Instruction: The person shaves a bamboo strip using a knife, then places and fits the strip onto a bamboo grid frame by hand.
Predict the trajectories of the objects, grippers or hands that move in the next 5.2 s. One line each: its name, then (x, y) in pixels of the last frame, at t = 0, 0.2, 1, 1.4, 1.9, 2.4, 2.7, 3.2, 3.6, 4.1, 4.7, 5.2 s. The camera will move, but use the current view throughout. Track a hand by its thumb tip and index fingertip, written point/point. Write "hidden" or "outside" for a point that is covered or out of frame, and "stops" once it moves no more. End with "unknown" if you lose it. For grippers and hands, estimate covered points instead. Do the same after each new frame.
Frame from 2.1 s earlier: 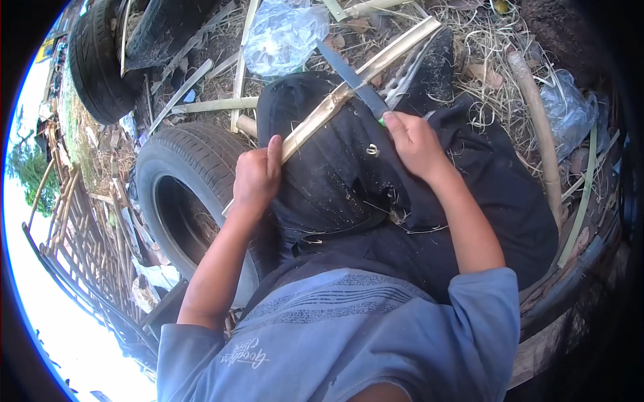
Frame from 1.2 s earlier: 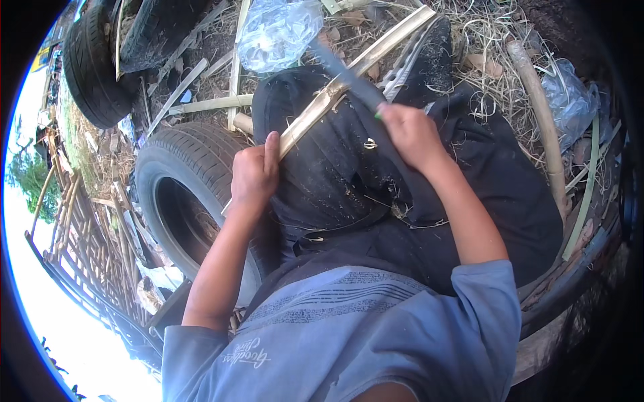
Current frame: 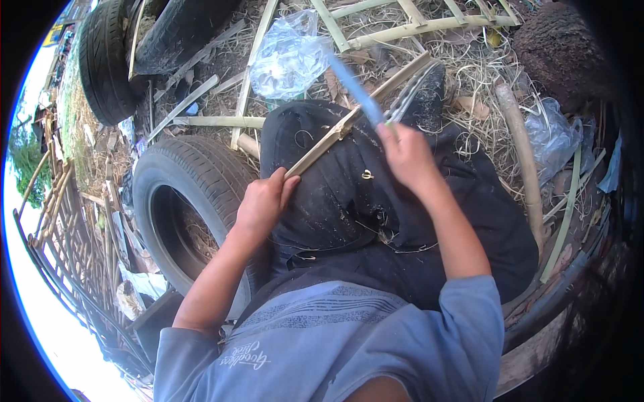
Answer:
split bamboo strip with a node: (332, 136) (333, 137) (334, 137) (333, 134) (333, 134) (333, 133) (329, 135) (328, 136) (336, 134) (339, 133) (369, 169) (378, 166)
knife with a green handle: (366, 104) (365, 110) (389, 95) (369, 103) (382, 94) (365, 112) (353, 119) (351, 120) (384, 103) (433, 120) (431, 151) (377, 183)
right hand: (390, 119)/(391, 135) (383, 125)/(386, 140) (383, 126)/(383, 139) (386, 119)/(389, 137) (382, 122)/(383, 137) (382, 127)/(383, 143) (374, 131)/(377, 150) (372, 134)/(374, 156) (393, 126)/(395, 143) (437, 156)/(434, 156) (374, 183)/(397, 184) (397, 208)/(420, 212)

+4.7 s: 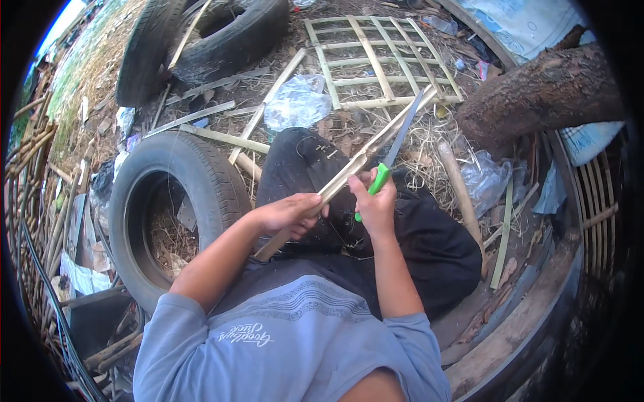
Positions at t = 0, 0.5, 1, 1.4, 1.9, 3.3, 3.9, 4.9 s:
split bamboo strip with a node: (351, 169) (360, 159) (370, 158) (380, 166) (374, 166) (340, 113) (337, 109) (359, 106)
knife with a green handle: (390, 159) (358, 171) (382, 160) (334, 192) (383, 185) (450, 196) (479, 189) (475, 194)
left hand: (320, 194)/(324, 216) (328, 194)/(322, 213) (328, 203)/(321, 212) (329, 211)/(324, 215) (334, 210)/(326, 216) (307, 157)/(310, 178) (308, 142)/(318, 161) (305, 171)/(316, 186)
right hand: (354, 178)/(368, 181) (371, 183)/(384, 195) (376, 185)/(391, 194) (359, 199)/(373, 206) (371, 196)/(386, 205) (443, 207)/(450, 213) (474, 207)/(475, 206) (469, 209)/(476, 209)

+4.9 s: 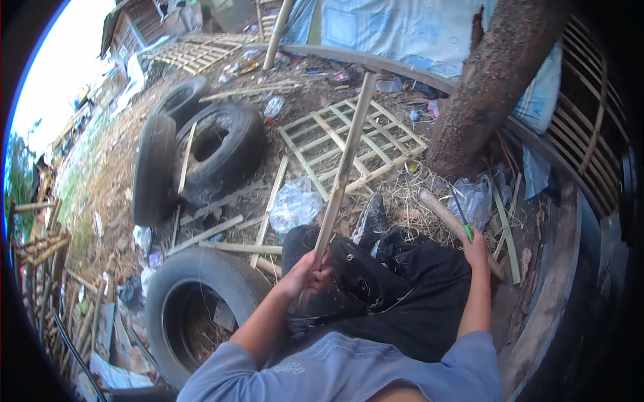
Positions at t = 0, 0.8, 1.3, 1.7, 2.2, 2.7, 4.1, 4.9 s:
split bamboo strip with a node: (336, 196) (326, 217) (335, 225) (327, 248) (334, 246) (336, 251) (332, 255) (333, 256)
knife with a green handle: (464, 218) (465, 219) (468, 226) (458, 215) (368, 240) (381, 214) (345, 240) (385, 205)
left hand: (312, 254)/(325, 264) (305, 265)/(307, 285) (314, 272)/(307, 283) (305, 279)/(294, 283) (307, 279)/(294, 278) (314, 289)/(291, 294) stops
right hand: (463, 233)/(470, 229) (466, 232)/(468, 230) (468, 231)/(469, 231) (456, 234)/(454, 234) (376, 246)/(374, 254) (387, 223)/(384, 236) (358, 243)/(358, 260) (392, 214)/(389, 230)

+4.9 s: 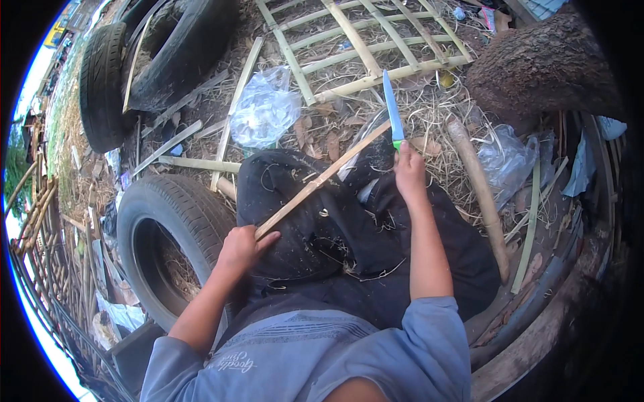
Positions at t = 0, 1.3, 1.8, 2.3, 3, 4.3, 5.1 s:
knife with a green handle: (395, 125) (390, 132) (352, 157) (318, 181) (352, 151) (384, 129) (382, 135)
right hand: (402, 142)/(393, 160) (395, 148)/(387, 166) (363, 171)/(358, 192) (337, 188)/(337, 205) (369, 161)/(365, 183) (395, 144)/(390, 165) (390, 151)/(384, 175)

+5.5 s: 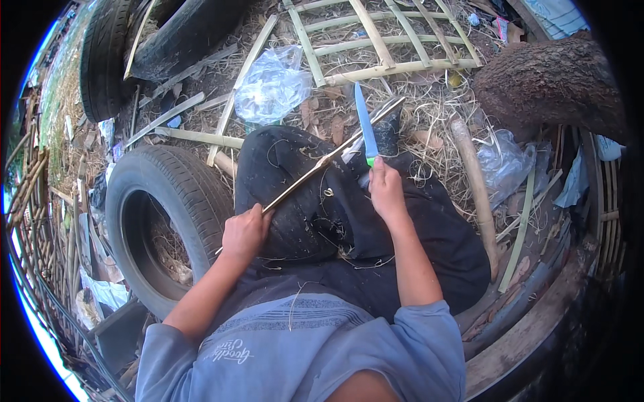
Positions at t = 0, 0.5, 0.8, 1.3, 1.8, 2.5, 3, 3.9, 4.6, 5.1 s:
split bamboo strip with a node: (316, 168) (316, 165) (314, 164) (310, 162) (306, 157) (303, 159) (300, 161) (308, 168) (317, 168) (310, 167)
knife with a green handle: (369, 141) (365, 135) (373, 130) (347, 137) (340, 141) (340, 143) (321, 161) (332, 158) (378, 137) (356, 152)
right hand: (376, 157)/(368, 179) (375, 152)/(368, 171) (373, 150)/(366, 168) (362, 150)/(356, 166) (355, 151)/(350, 168) (357, 155)/(348, 167) (339, 170)/(333, 175) (348, 169)/(343, 178) (385, 152)/(378, 161) (368, 166)/(359, 173)

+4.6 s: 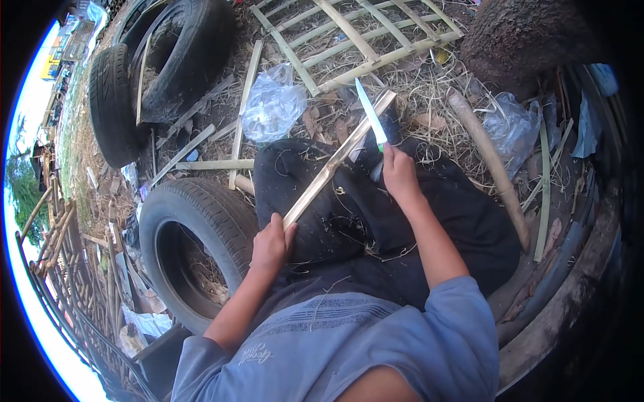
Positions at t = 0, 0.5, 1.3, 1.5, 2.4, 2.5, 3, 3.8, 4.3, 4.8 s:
knife with a green handle: (377, 130) (360, 149) (367, 146) (363, 149) (367, 139) (354, 150) (363, 141) (336, 151) (338, 158) (363, 141)
right hand: (387, 142)/(384, 153) (374, 159)/(369, 169) (378, 158)/(373, 175) (375, 159)/(371, 172) (376, 151)/(371, 175) (371, 157)/(369, 180) (364, 163)/(366, 183) (363, 163)/(365, 179) (359, 160)/(359, 172) (375, 149)/(374, 161)

